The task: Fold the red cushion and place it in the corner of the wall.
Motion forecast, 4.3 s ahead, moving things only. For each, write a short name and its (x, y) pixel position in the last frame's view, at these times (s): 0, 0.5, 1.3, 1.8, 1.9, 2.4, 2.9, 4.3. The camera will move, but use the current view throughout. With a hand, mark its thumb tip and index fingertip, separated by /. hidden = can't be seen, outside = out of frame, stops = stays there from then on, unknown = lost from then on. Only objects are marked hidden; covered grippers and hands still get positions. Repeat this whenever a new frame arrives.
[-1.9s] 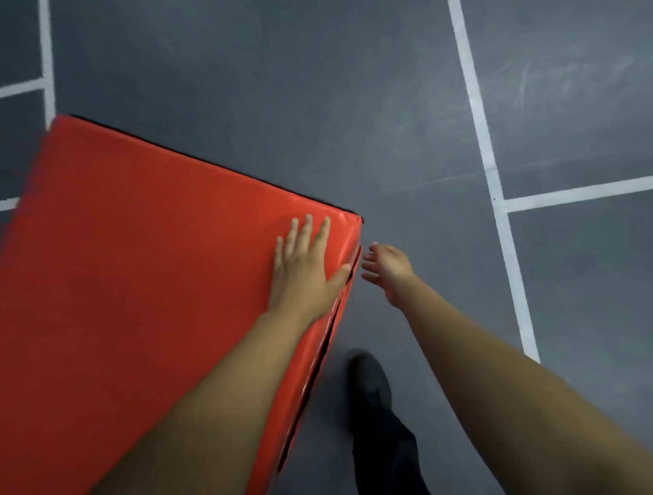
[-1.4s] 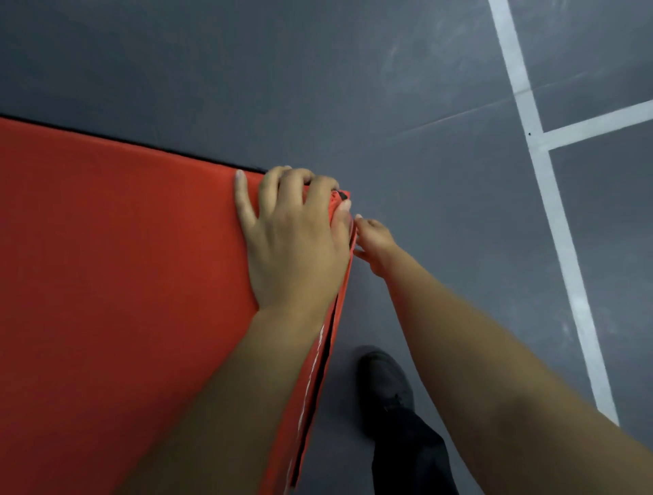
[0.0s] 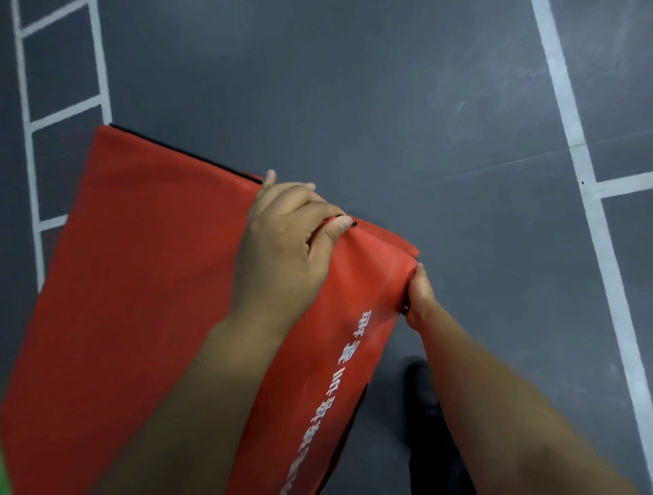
red cushion with white lettering: (194, 332) outside outside outside outside outside outside outside
left hand: (341, 214)/(340, 217) outside outside outside outside outside outside outside
right hand: (418, 261)/(395, 267) (298, 259)/(318, 264) outside outside outside outside outside outside

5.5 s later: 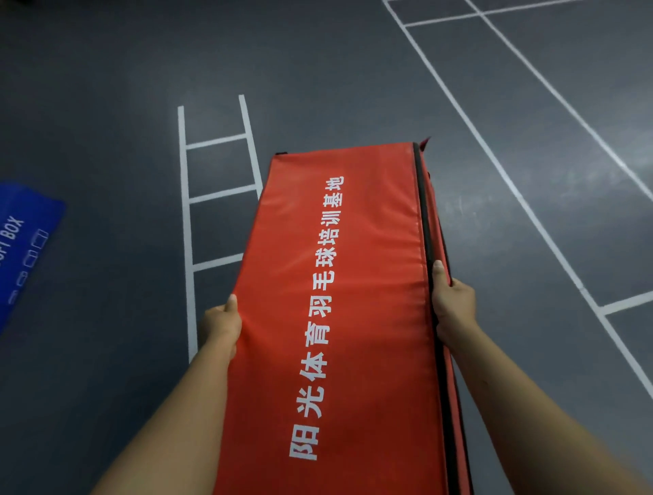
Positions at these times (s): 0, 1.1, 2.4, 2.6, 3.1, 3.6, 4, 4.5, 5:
red cushion with white lettering: (337, 311) (252, 38) outside outside outside outside outside outside outside
left hand: (230, 294)/(239, 315) (183, 25)/(180, 50) outside outside outside outside outside outside outside
right hand: (439, 261)/(436, 291) outside outside outside outside outside outside outside outside

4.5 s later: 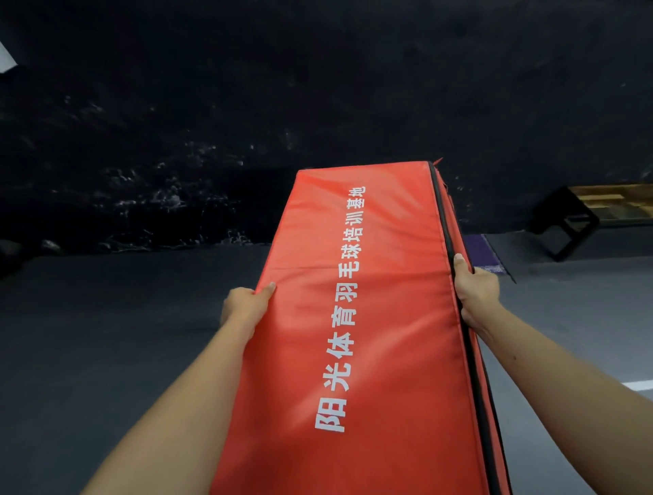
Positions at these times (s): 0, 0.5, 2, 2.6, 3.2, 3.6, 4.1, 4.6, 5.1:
red cushion with white lettering: (357, 311) (292, 245) (279, 258) (318, 257) (322, 258) (329, 272) (364, 286) (383, 302) (382, 309)
left hand: (273, 281)/(264, 307) (227, 218)/(223, 235) (233, 232)/(228, 244) (291, 233)/(281, 240) (304, 260)/(300, 260) (320, 294)/(321, 295) (386, 320)/(384, 319) (395, 333)/(392, 334) (399, 394)/(397, 408)
right hand: (459, 254)/(452, 283) (358, 197)/(357, 220) (315, 243)/(335, 245) (285, 255)/(310, 249) (298, 270)/(322, 257) (332, 290)/(343, 280) (411, 324)/(421, 323) (406, 343)/(413, 345) (420, 406)/(435, 436)

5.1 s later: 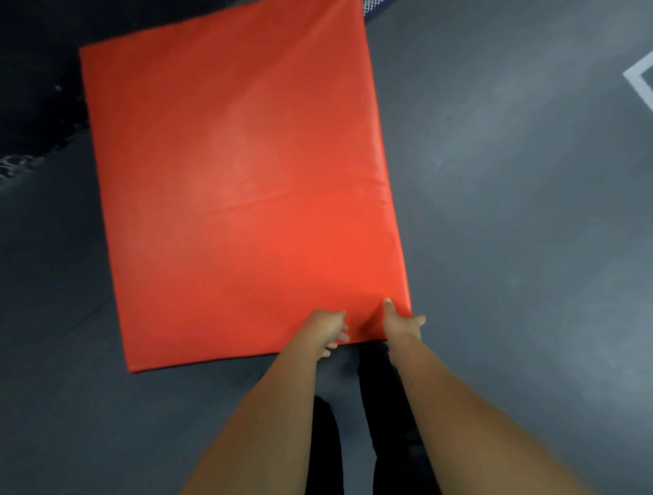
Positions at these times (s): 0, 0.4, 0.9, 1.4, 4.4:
red cushion with white lettering: (250, 189) (246, 183) (231, 139) (216, 143) (141, 72)
left hand: (344, 312)/(351, 332) (354, 307)/(359, 327) (361, 244)/(366, 255) (315, 264)/(302, 276) (266, 155)/(293, 153)
right hand: (385, 299)/(418, 317) (394, 278)/(411, 292) (379, 226)/(411, 209) (354, 223)/(406, 212) (215, 56)/(181, 20)

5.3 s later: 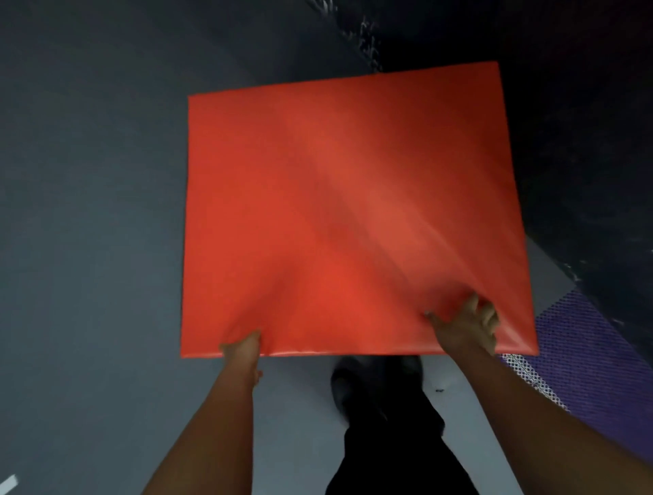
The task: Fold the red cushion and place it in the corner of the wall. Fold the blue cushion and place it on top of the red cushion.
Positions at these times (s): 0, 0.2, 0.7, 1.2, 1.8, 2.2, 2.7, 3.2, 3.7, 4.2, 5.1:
red cushion with white lettering: (355, 214) (359, 216) (362, 219) (356, 213) (331, 159) (318, 109) (322, 107) (330, 93) stops
left hand: (264, 325)/(239, 337) (251, 308)/(230, 313) (202, 263)/(195, 270) (199, 223)/(193, 220) (171, 134)/(170, 125) (144, 83)/(130, 76) (179, 104)/(185, 118) (189, 110)/(196, 117) (189, 110)/(194, 116) (120, 62)/(111, 72) unknown
right hand: (425, 312)/(475, 296) (391, 330)/(425, 329) (246, 321)/(248, 336) (218, 281)/(228, 299) (175, 185)/(176, 200) (162, 76)/(148, 88) (231, 176)/(235, 193) (243, 186)/(246, 192) (232, 173)/(232, 174) (157, 97)/(160, 108) unknown

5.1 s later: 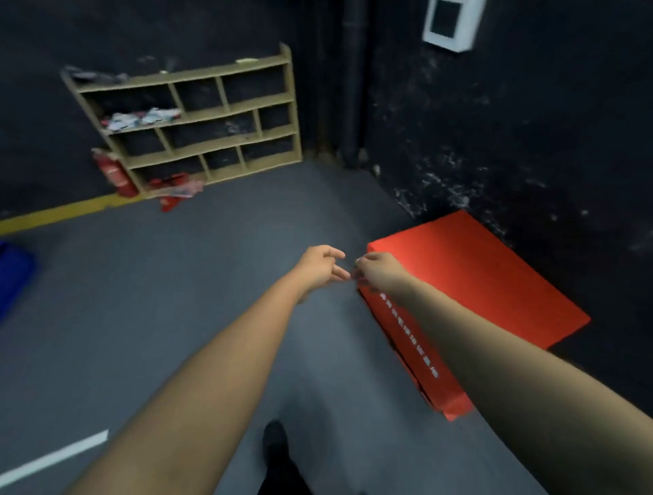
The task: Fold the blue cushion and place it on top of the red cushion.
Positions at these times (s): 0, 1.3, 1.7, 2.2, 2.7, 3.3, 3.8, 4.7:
right hand: (361, 265)/(355, 271) outside outside outside outside outside outside outside

